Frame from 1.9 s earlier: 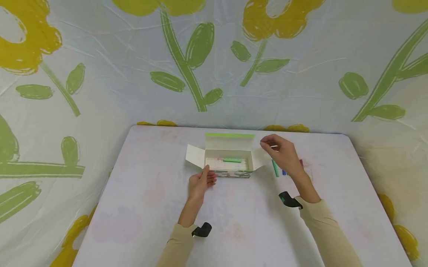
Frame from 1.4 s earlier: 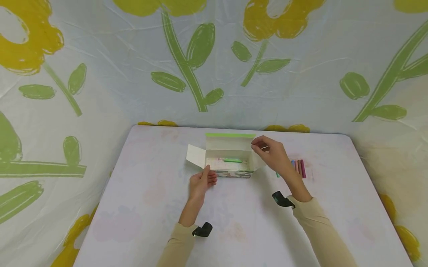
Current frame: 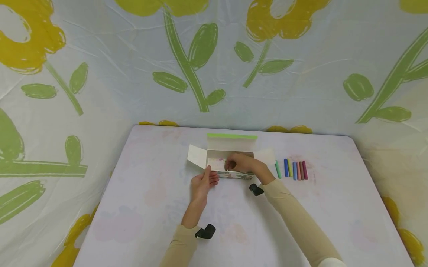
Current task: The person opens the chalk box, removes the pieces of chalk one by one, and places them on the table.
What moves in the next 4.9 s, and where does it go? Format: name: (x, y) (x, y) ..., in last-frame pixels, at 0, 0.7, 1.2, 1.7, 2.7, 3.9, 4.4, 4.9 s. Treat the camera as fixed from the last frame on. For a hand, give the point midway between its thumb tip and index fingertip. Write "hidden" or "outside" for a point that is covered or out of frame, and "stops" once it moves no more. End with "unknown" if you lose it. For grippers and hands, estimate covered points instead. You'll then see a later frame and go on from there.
red chalk stick: hidden (223, 163) (234, 155) (255, 153) (298, 153) (309, 170) stops
right hand: (235, 170) (234, 166) (244, 158) (263, 156) (305, 154) (318, 171) (315, 159) (301, 148)

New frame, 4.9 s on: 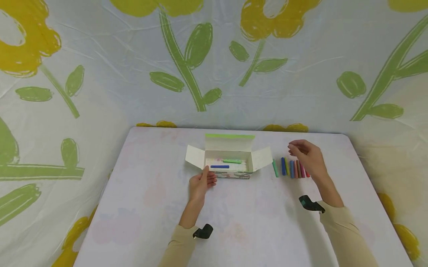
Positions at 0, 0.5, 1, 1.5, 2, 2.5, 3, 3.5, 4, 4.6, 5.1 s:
blue chalk stick: (220, 167) (220, 167) (220, 167) (220, 167) (220, 167) (218, 165) (219, 165) (222, 162) (239, 153) (264, 150) (281, 157)
right hand: (297, 145) (276, 141) (255, 147) (238, 156) (229, 162) (225, 166) (225, 167) (229, 163) (246, 154) (273, 150) (289, 157)

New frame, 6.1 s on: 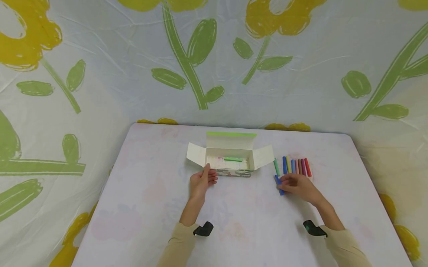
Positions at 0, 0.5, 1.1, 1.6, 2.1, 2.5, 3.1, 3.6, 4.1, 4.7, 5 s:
green chalk stick: (233, 159) (233, 159) (233, 159) (233, 159) (233, 159) (233, 159) (230, 159) (228, 164) (231, 160) (249, 154) (261, 151)
right hand: (286, 184) (288, 176) (290, 153) (274, 145) (253, 150) (241, 156) (239, 161) (237, 166) (239, 161) (256, 155) (269, 151)

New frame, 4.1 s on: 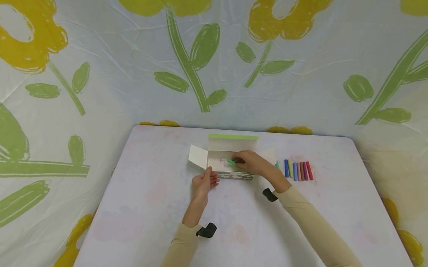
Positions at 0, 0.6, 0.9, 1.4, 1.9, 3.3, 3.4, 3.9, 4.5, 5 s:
green chalk stick: (233, 162) (251, 157) (264, 154) (283, 158) (292, 172) (289, 187) stops
right hand: (241, 164) (258, 158) (271, 154) (291, 159) (300, 173) (297, 165) (295, 162) (276, 150) (249, 157) (240, 166)

